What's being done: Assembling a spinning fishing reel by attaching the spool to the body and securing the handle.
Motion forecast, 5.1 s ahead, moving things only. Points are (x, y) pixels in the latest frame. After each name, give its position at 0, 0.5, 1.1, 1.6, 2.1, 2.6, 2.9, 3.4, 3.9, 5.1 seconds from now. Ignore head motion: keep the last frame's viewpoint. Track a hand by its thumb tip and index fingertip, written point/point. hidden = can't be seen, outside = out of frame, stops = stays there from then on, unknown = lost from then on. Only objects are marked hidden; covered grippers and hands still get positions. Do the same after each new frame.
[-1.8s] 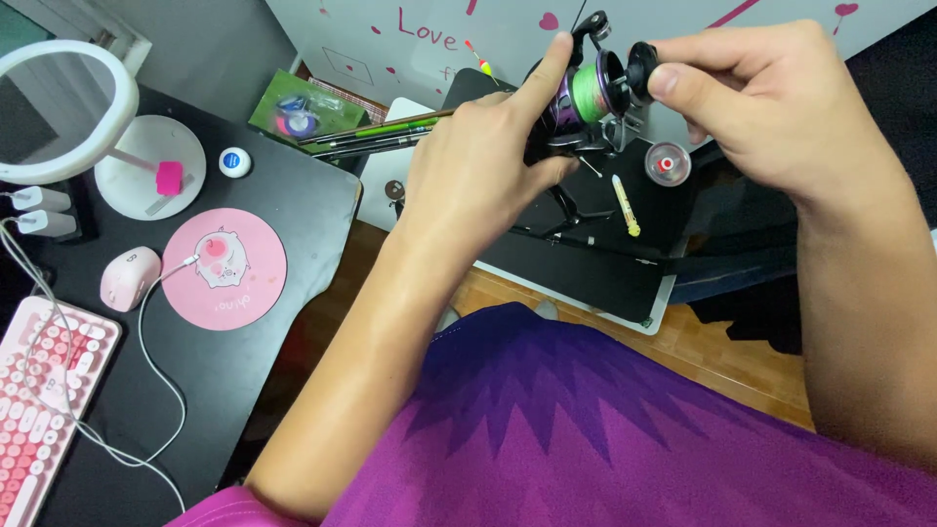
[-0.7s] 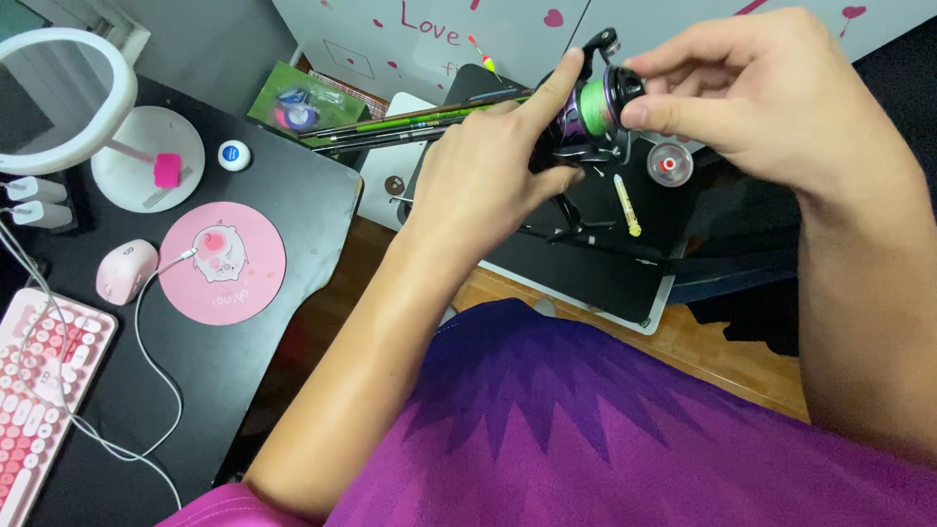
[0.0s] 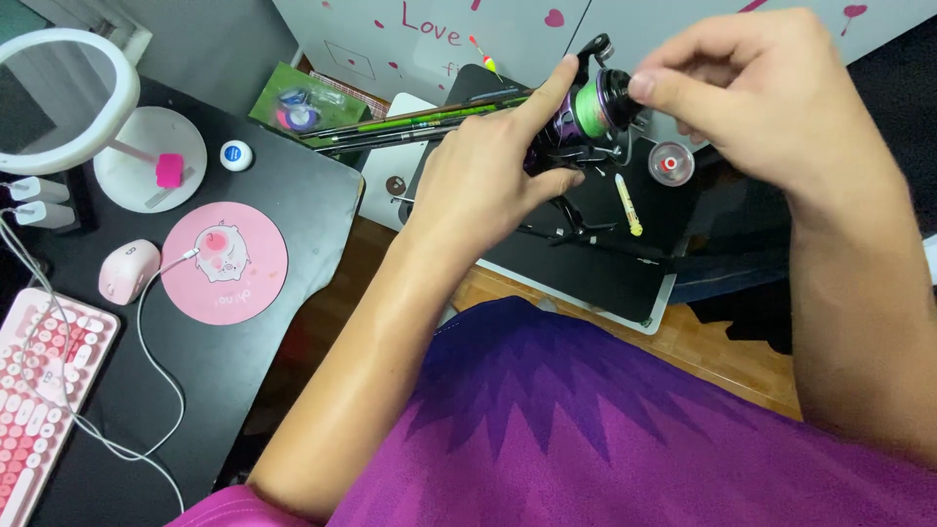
black and purple spinning reel with green line: (568, 123) (550, 157) (553, 176) (553, 175) (544, 175) (539, 176) (542, 175) (534, 174) (543, 181) (541, 185)
round black drag knob: (622, 98) (596, 134) (597, 151) (595, 150) (583, 150) (579, 150) (580, 149) (572, 147) (582, 157) (580, 157)
left hand: (575, 188)/(572, 50) (556, 212)/(554, 94) (562, 231)/(561, 119) (562, 230)/(557, 124) (557, 228)/(549, 122) (552, 227)/(544, 127) (552, 227)/(547, 126) (545, 224)/(539, 130) (548, 232)/(552, 132) (551, 233)/(557, 145)
right hand: (638, 85)/(646, 81) (613, 139)/(613, 122) (601, 145)/(609, 151) (600, 143)/(608, 143) (598, 153)/(590, 130) (592, 159)/(582, 129) (590, 143)/(593, 135) (583, 151)/(585, 137) (583, 142)/(594, 142) (601, 165)/(585, 140)

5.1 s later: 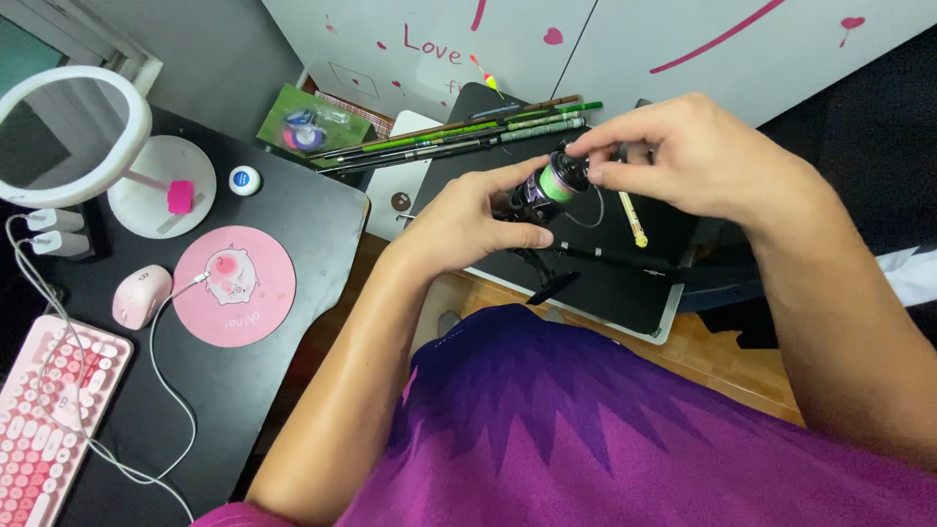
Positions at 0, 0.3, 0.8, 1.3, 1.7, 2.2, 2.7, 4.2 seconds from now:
black and purple spinning reel with green line: (536, 196) (545, 202) (541, 204) (534, 214) (530, 218) (541, 221) (528, 143) (563, 255)
round black drag knob: (572, 168) (581, 176) (577, 177) (568, 188) (560, 188) (564, 186) (579, 114) (600, 233)
left hand: (547, 243)/(550, 157) (552, 251)/(561, 166) (548, 252)/(559, 168) (534, 260)/(550, 180) (531, 259)/(548, 186) (533, 256)/(557, 193) (544, 201)/(543, 95) (538, 288)/(586, 257)
right hand: (593, 176)/(577, 152) (585, 172)/(586, 165) (589, 186)/(595, 183) (564, 183)/(578, 183) (574, 199)/(561, 177) (578, 194)/(559, 172) (601, 130)/(574, 94) (597, 225)/(622, 222)

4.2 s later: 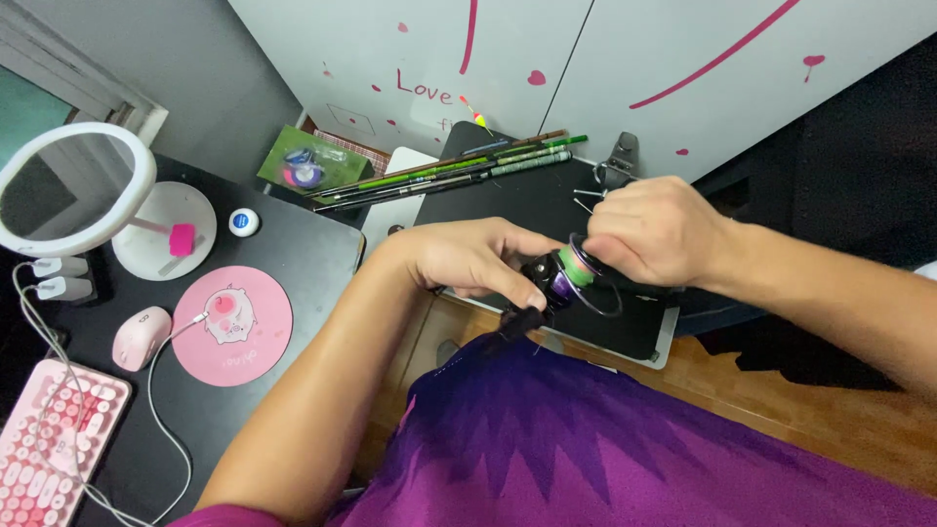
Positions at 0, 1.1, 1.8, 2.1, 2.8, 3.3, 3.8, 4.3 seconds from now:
black and purple spinning reel with green line: (558, 280) (547, 235) (557, 253) (552, 251) (570, 162) (589, 198) (551, 79) (556, 92)
round black drag knob: (591, 258) (586, 222) (594, 238) (588, 237) (614, 136) (627, 153) hidden hidden
left hand: (534, 311)/(580, 280) (545, 284)/(554, 201) (553, 309)/(576, 244) (550, 304)/(557, 230) (566, 220)/(584, 127) (560, 237)/(610, 164) (591, 119)/(577, 49) (564, 124)/(539, 53)
right hand: (588, 250)/(613, 246) (585, 199)/(602, 238) (596, 233)/(609, 255) (590, 222)/(603, 258) (624, 135)/(622, 124) (653, 152)/(630, 129) (699, 71)/(695, 73) (579, 99)/(581, 89)

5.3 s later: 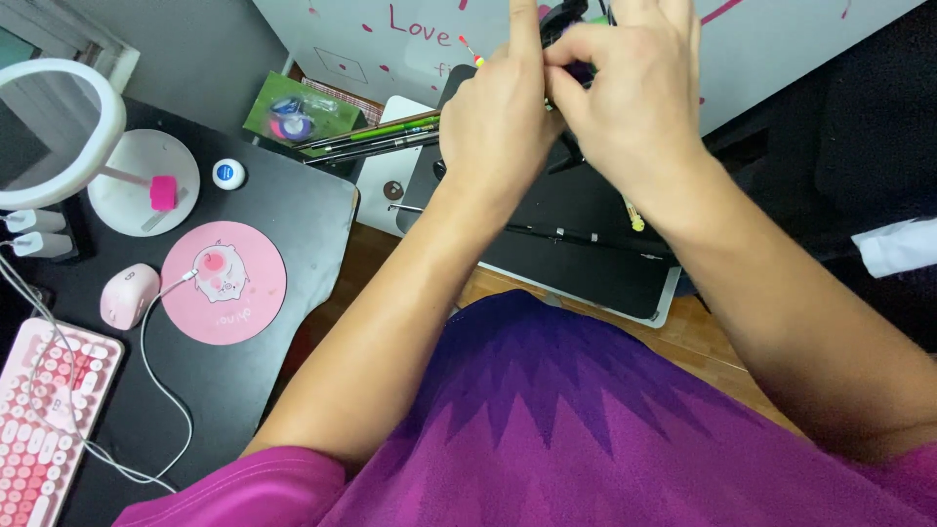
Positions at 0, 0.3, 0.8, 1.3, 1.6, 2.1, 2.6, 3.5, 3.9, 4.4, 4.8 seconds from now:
black and purple spinning reel with green line: (568, 62) (566, 63) (563, 81) (540, 27) (560, 19) (562, 24) (554, 51) (592, 111) (608, 123) (624, 123) (609, 120)
round black drag knob: hidden hidden hidden (601, 16) hidden hidden hidden (595, 47) (619, 58) (656, 69) (656, 84)
left hand: (560, 102)/outside (565, 117)/outside (537, 134)/outside (524, 88)/(515, 11) (578, 58)/(564, 7) (573, 57)/outside (569, 92)/(548, 23) (609, 119)/(585, 111) (622, 138)/(608, 134) (645, 175)/(608, 99) (620, 178)/(599, 47)
right hand: (549, 80)/(554, 67) (575, 38)/(588, 42) (566, 90)/(577, 48) (669, 36)/(656, 29) (651, 44)/(608, 38) (617, 28)/(614, 10) (646, 26)/(620, 41) (645, 71)/(654, 57) (651, 83)/(665, 39) (732, 77)/(715, 31) unknown

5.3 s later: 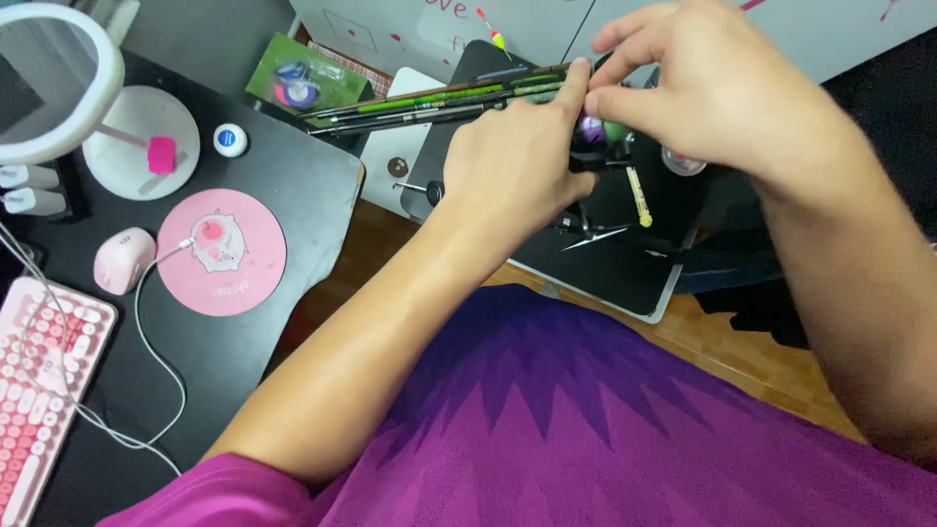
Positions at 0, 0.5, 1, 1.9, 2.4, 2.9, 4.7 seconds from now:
black and purple spinning reel with green line: (593, 135) (601, 129) (604, 130) (561, 61) (601, 82) (607, 133) (617, 150)
round black drag knob: (666, 94) (650, 111) (652, 115) (606, 16) (663, 51) hidden (665, 108)
left hand: (586, 182)/(578, 54) (588, 187)/(592, 52) (588, 189)/(597, 55) (576, 112)/outside (601, 139)/outside (593, 187)/(605, 57) (621, 207)/(632, 73)
right hand: (599, 99)/(604, 86) (670, 12)/(647, 28) (626, 67)/(629, 65) (657, 95)/(651, 117) (692, 33)/(694, 48) (631, 109)/(641, 106) (732, 4)/(712, 38)

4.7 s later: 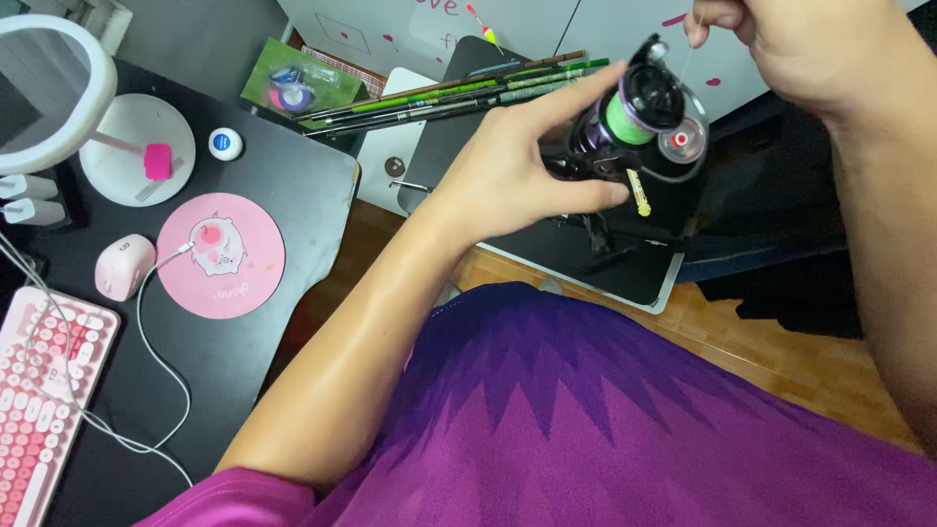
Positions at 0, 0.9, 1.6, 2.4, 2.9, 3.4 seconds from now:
black and purple spinning reel with green line: (608, 138) (641, 143) (647, 182) (638, 149) (620, 144) (667, 146)
round black drag knob: (654, 94) (652, 14) (706, 122) (652, 9) hidden hidden
left hand: (612, 195)/(620, 59) (615, 196)/(646, 114) (635, 244)/(689, 138) (595, 197)/(657, 134) (542, 188)/(656, 133) (579, 197)/(659, 139)

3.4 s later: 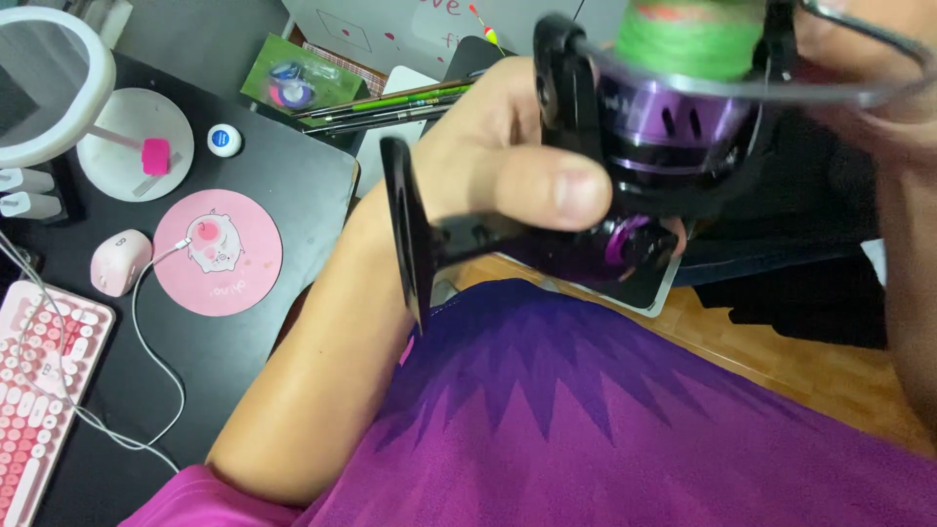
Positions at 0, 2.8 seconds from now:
black and purple spinning reel with green line: (666, 146) (696, 118)
left hand: (582, 188)/(659, 135) (717, 59)/(725, 62)
right hand: (899, 94)/(871, 102) (859, 3)/(809, 28)

